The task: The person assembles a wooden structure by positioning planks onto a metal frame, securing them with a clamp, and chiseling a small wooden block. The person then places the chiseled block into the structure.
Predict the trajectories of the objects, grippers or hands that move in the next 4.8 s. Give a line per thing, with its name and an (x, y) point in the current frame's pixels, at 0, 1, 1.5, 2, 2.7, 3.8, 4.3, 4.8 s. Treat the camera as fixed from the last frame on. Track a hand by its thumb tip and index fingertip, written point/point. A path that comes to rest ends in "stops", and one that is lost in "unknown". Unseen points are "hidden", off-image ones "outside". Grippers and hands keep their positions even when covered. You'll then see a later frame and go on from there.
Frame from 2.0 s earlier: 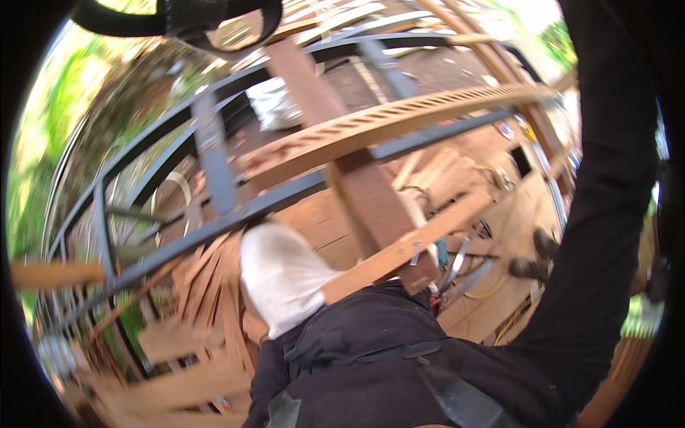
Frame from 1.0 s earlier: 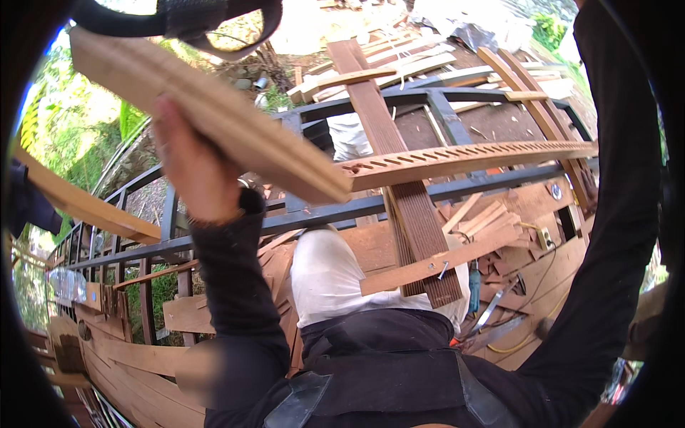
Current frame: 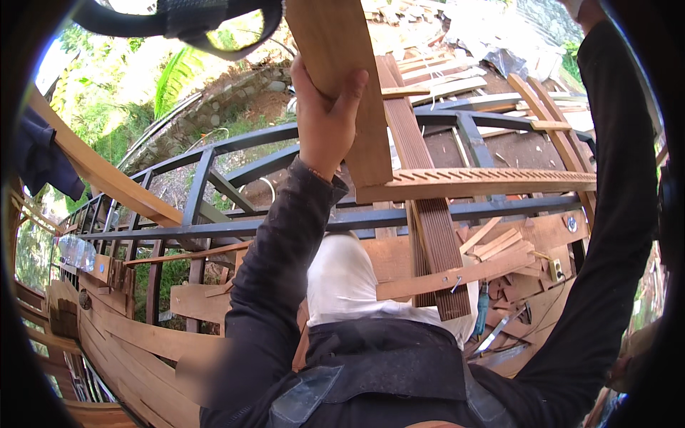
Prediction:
short wooden plank with tenons: (345, 86) (381, 49) (381, 46) (382, 43) (389, 33) hidden (394, 98) (406, 87)
left hand: (362, 77)/(323, 51) (399, 25)/(365, 18) (398, 21)/(363, 14) (405, 22)/(370, 17) (407, 31)/(367, 21) unknown

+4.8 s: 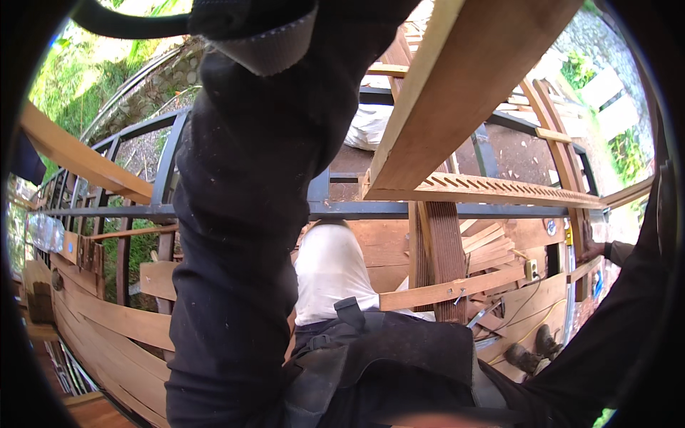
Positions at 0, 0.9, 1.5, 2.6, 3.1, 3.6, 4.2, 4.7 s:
short wooden plank with tenons: (460, 86) (486, 132) (418, 153) (422, 155) (421, 152) (407, 110) (335, 73) (455, 32)
long slotted wooden rail: (498, 192) (498, 192) (498, 192) (498, 192) (498, 192) (498, 192) (498, 192) (628, 176)
long slotted wooden rail: hidden hidden hidden hidden hidden hidden (559, 16) (579, 50)
left hand: outside (419, 205)/(409, 170) (393, 150)/(397, 147) (353, 142)/(383, 146) (357, 133)/(391, 146) (394, 145)/(389, 141) (357, 173)/(352, 170) outside
right hand: (616, 78)/(619, 57) (597, 57)/(600, 48) (551, 219)/(563, 194) unknown

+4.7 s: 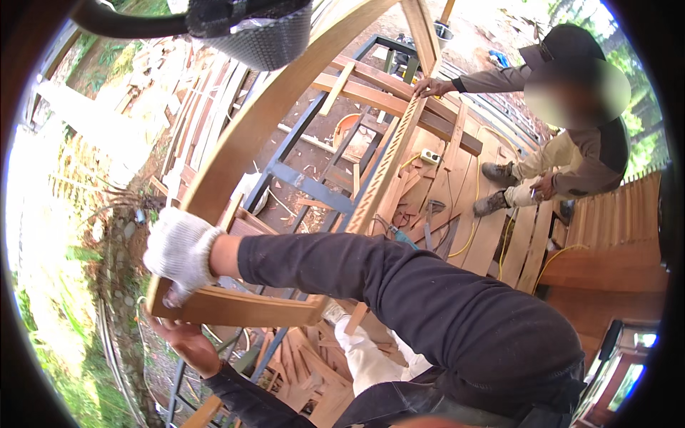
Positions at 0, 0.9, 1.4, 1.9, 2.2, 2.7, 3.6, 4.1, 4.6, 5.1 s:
short wooden plank with tenons: (241, 308) (270, 297) (276, 295) (283, 298) (280, 297) (277, 301) (280, 287) (278, 288) (273, 286) (278, 293)
long slotted wooden rail: (380, 177) (393, 202) (398, 207) (391, 221) (384, 229) (372, 247) (383, 213) stops
long slotted wooden rail: (262, 107) (259, 152) (256, 175) (235, 221) (224, 249) (232, 210) (258, 164) (265, 165) stops
left hand: (173, 336)/(152, 304) (196, 258)/(200, 264) (209, 259)/(214, 262) (214, 246)/(214, 253) (213, 245)/(214, 251) (207, 245)/(205, 252) (212, 254)/(211, 259) (254, 268)/(249, 271) (251, 267)/(246, 270) (242, 268)/(247, 272)
right hand: (180, 301)/(170, 265) (359, 260)/(384, 241) (362, 258)/(386, 238) (354, 349)/(363, 341) (347, 342)/(358, 340) (345, 341)/(357, 341) (355, 331)/(364, 333) (312, 325)/(316, 285) (307, 316)/(312, 291) (357, 321)/(367, 315)

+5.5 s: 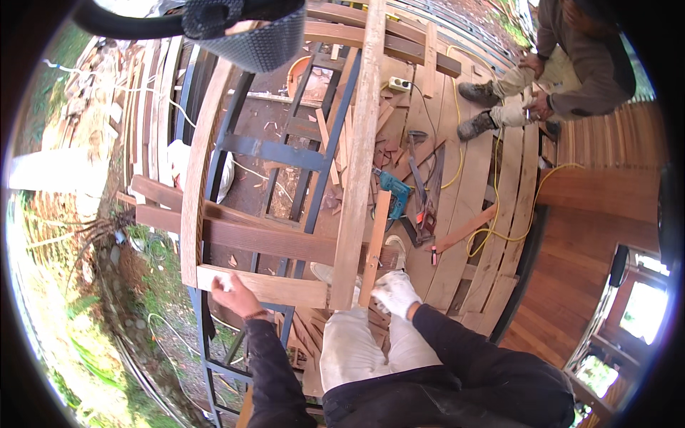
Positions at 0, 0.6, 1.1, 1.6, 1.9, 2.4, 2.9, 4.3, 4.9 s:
bar clamp with red handle: (417, 184) (417, 184) (418, 193) (428, 180) (399, 210) (276, 321) (268, 327) (318, 313) (286, 330)
left hand: (230, 271)/(217, 276) (407, 345)/(409, 334) (385, 347)/(383, 341) (389, 340)/(387, 338) (401, 336)/(397, 335) (314, 308)/(322, 299) (256, 305)/(264, 299) (313, 296)/(323, 285) (331, 330)/(349, 325)
right hand: (374, 292)/(378, 288) (414, 268)/(417, 269) (423, 237)/(427, 235) (420, 231)/(422, 236) (452, 256)/(454, 257) (401, 327)/(408, 325) (362, 320)/(355, 304) (382, 314)/(390, 307) (400, 314)/(406, 306)

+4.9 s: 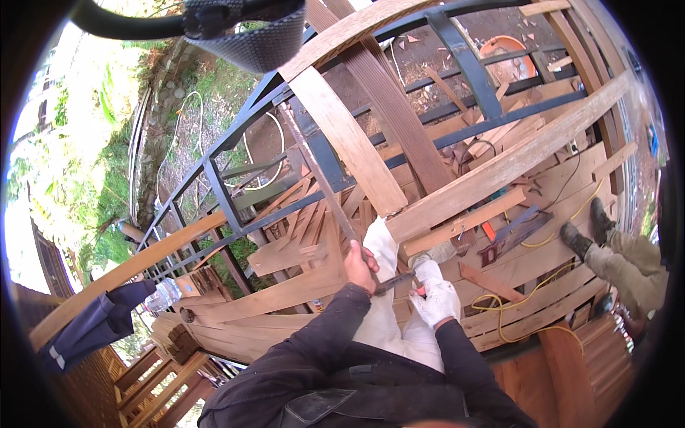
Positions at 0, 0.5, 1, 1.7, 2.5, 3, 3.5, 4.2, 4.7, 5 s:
bar clamp with red handle: (332, 198) (319, 174) (323, 175) (345, 196) (328, 184) (329, 178) (329, 177) (336, 177) stops
left hand: (349, 239)/(367, 251) (339, 207)/(358, 219) (342, 210)/(362, 223) (373, 223)/(375, 217) (382, 230)/(373, 230) (384, 230)/(381, 227) (384, 223)/(381, 219) (375, 211)/(373, 216) (378, 215)/(372, 219) (388, 214)/(384, 216)
right hand: (413, 290)/(423, 288) (407, 262)/(420, 264) (415, 263)/(423, 263) (411, 262)/(419, 263) (421, 267)/(427, 271) (422, 264)/(428, 267) (420, 260)/(431, 264) (415, 257)/(420, 255) (438, 265)/(447, 255) (464, 210)/(469, 190)

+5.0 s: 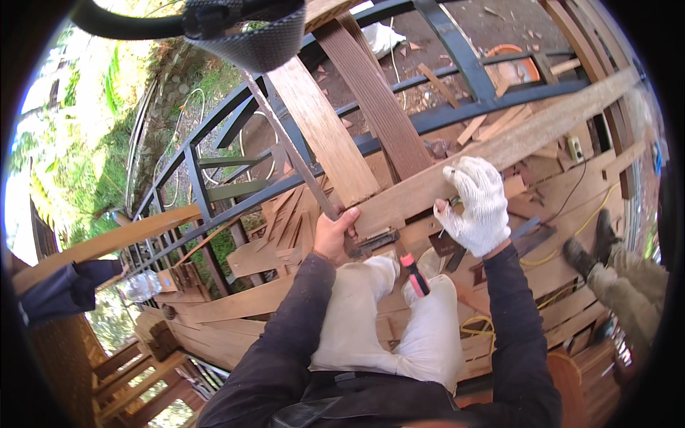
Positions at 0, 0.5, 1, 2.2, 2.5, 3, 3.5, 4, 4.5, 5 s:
long slotted wooden rail: (514, 136) (482, 153) (526, 148) (493, 147) (495, 151) (499, 152) (500, 151) (496, 151) (486, 150) (478, 144)
bar clamp with red handle: (300, 166) (310, 180) (304, 160) (307, 166) (307, 165) (311, 159) (308, 163) (302, 165) (309, 175) (294, 163)
left hand: (356, 208)/(354, 211) (341, 201)/(351, 187) (340, 184)/(341, 175) (335, 185)/(341, 180) (327, 185)/(339, 180) (312, 172)/(325, 166) (304, 166)/(321, 160) (311, 172)/(318, 169) (320, 175)/(328, 165) (306, 180)/(321, 172)
right hand: (446, 200)/(451, 172) (440, 185)/(451, 147) (453, 179)/(459, 137) (504, 132)/(511, 131) (509, 132)/(515, 129) (518, 128)/(521, 125) (523, 139)/(528, 127) (521, 135)/(526, 122) (525, 131)/(528, 118) (562, 168)/(566, 158)

